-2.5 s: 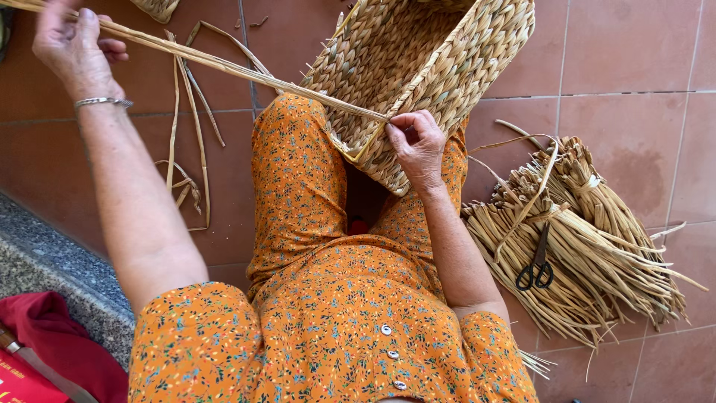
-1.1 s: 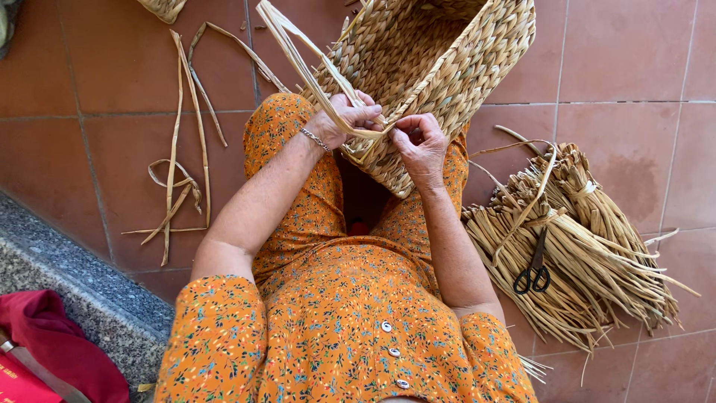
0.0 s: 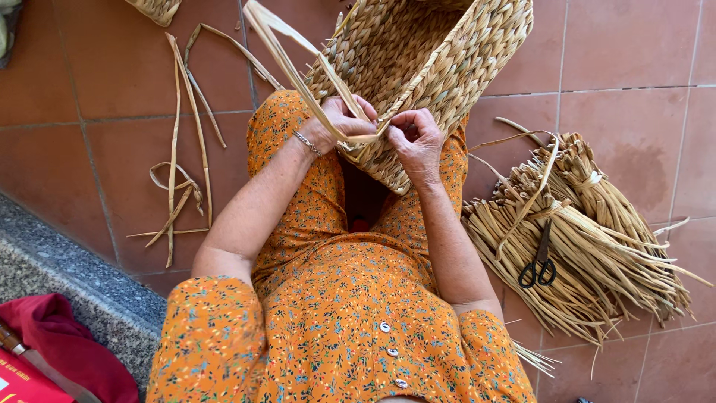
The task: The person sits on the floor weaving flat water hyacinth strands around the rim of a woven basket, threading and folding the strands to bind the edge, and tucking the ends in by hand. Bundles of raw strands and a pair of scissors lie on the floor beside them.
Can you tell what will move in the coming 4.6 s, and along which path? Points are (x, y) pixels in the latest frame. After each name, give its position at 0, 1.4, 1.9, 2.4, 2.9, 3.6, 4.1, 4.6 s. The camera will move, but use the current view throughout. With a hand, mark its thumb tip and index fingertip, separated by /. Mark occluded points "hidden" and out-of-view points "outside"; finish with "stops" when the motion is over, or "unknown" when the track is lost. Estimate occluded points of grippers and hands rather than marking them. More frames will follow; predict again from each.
rectangular woven basket: (416, 74) (416, 75) (416, 75) (415, 72) (409, 64) (405, 67) (404, 67) (409, 60)
long flat water hyacinth strand: (266, 25) (269, 53) (407, 149) (451, 203) (420, 175) (423, 177) (410, 163) (369, 175)
left hand: (376, 127)/(374, 114) (386, 116)/(383, 117) (383, 121)/(384, 114) (381, 124)/(383, 118) (393, 113)/(376, 116) (368, 114)/(365, 113) (376, 113)/(367, 110) (380, 110)/(369, 114)
right hand: (388, 126)/(395, 124) (394, 136)/(402, 140) (479, 219)/(481, 223) (519, 276)/(528, 282) (453, 192)/(458, 185) (399, 155)/(400, 163) (404, 154)/(396, 169) (364, 143)/(370, 156)

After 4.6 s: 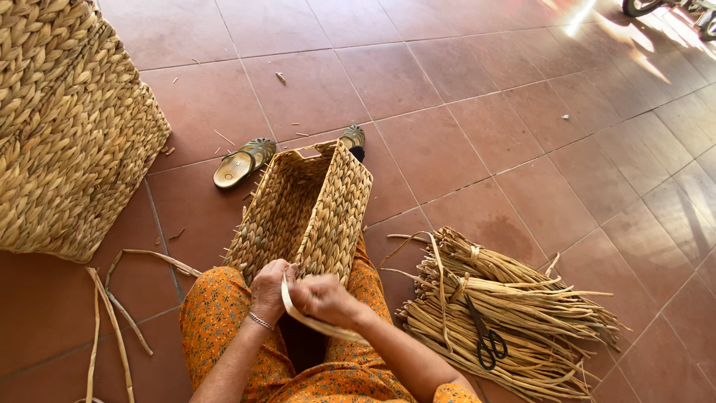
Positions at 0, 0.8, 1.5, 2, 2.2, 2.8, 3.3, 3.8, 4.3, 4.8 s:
long flat water hyacinth strand: (304, 320) (244, 260) (108, 263) (107, 270) (140, 266) (209, 242) (202, 232) (182, 239) (328, 291) (386, 314)
left hand: (297, 262)/(289, 269) (208, 239)/(219, 243) outside outside outside/(45, 259) (291, 270)/(287, 264) (305, 274)/(298, 264) (302, 271)/(303, 268) stops
right hand: (289, 292)/(299, 301) (290, 269)/(289, 268) (287, 263)/(286, 262) (303, 268)/(293, 256) (311, 273)/(309, 240) (308, 276)/(318, 260) (309, 279)/(316, 272) (306, 280)/(312, 277) (392, 314)/(397, 314) (471, 351)/(481, 356)

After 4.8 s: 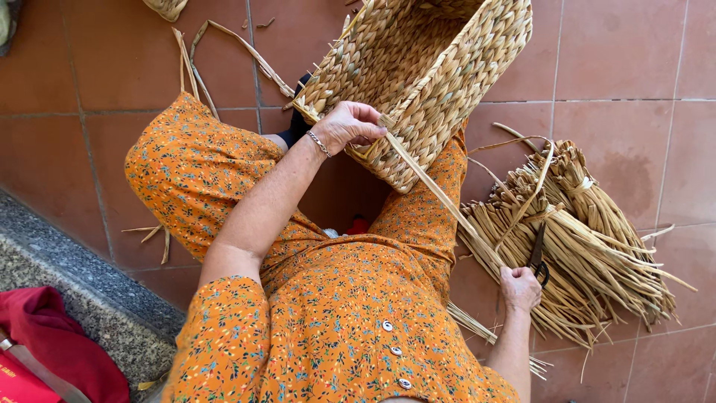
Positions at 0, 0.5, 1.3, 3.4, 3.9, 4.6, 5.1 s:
long flat water hyacinth strand: (445, 201) (437, 194) (407, 192) (278, 58) (270, 63) (279, 37) (257, 51)
left hand: (383, 129)/(382, 123) (385, 131)/(383, 130) (387, 132)/(379, 137) unknown
right hand: (504, 266)/(510, 274) (470, 213)/(474, 206) (400, 182)/(405, 196) (386, 149)/(378, 132) (384, 145)/(376, 138) (383, 135)/(391, 130) (384, 136)/(395, 133)

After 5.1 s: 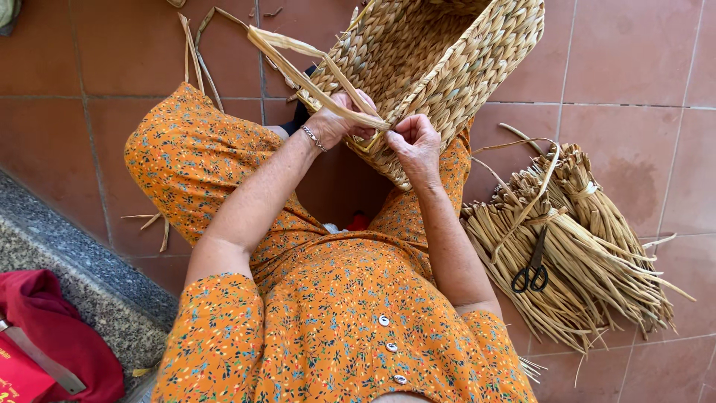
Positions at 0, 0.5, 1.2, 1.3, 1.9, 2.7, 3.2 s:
long flat water hyacinth strand: (263, 40) (271, 29) (269, 28) (273, 35) (417, 160) (432, 191) (407, 189)
left hand: (378, 112)/(376, 110) (383, 116)/(382, 114) (387, 116)/(384, 121) (384, 119)/(386, 119) (382, 125)/(384, 117) (388, 120)/(381, 123) (391, 124)/(381, 128)
right hand: (388, 132)/(399, 129) (388, 132)/(394, 130) (384, 135)/(392, 133) (386, 135)/(392, 137) (481, 230)/(481, 230) (466, 204)/(469, 195) (392, 173)/(403, 181)

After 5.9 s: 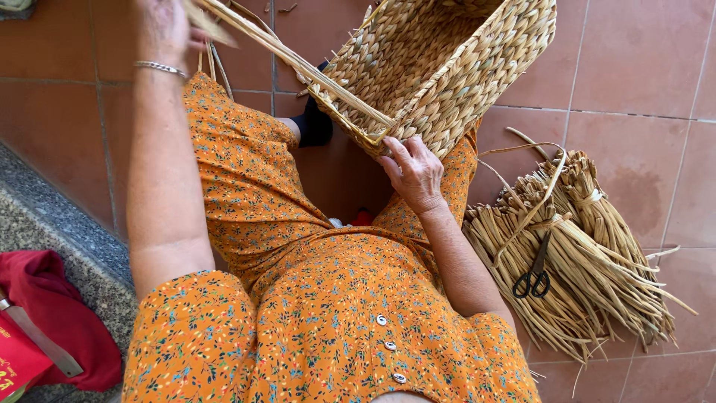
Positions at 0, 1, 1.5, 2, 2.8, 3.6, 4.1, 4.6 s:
long flat water hyacinth strand: (263, 39) (276, 53) (293, 38) (361, 92) (439, 204) (418, 184) (413, 191) (390, 182)
left hand: outside (383, 132)/(384, 121) (387, 127)/(391, 110) (388, 123)/(389, 113) (387, 128)/(389, 117) (388, 133)/(387, 122) (388, 132)/(388, 113) (384, 118)/(382, 114)
right hand: (381, 159)/(387, 137) (382, 159)/(391, 138) (387, 145)/(396, 137) (419, 177)/(424, 178) (483, 280)/(490, 287) (405, 173)/(417, 183) (408, 180)/(405, 198) (407, 133)/(402, 119)

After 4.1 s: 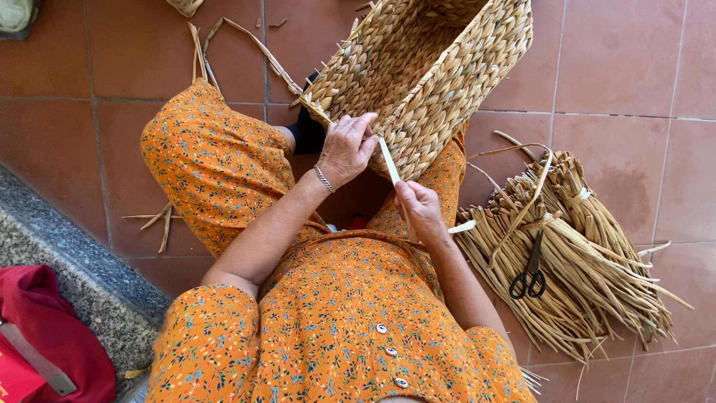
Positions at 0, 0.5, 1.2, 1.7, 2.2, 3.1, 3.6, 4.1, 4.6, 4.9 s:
long flat water hyacinth strand: (405, 195) (382, 187) (321, 62) (304, 66) (297, 61) (283, 76) (287, 68) (405, 168) (433, 209) (420, 189)
left hand: (379, 138)/(377, 119) (374, 124)/(371, 120) (292, 22)/(293, 27) unknown
right hand: (400, 184)/(398, 202) (397, 138)/(392, 125) (381, 131)/(382, 120) (378, 162)/(380, 140) (377, 163)/(379, 143) (382, 147)/(384, 139) (382, 143)/(386, 144) (460, 220)/(460, 222) (491, 278)/(496, 278) (444, 196)/(445, 185)

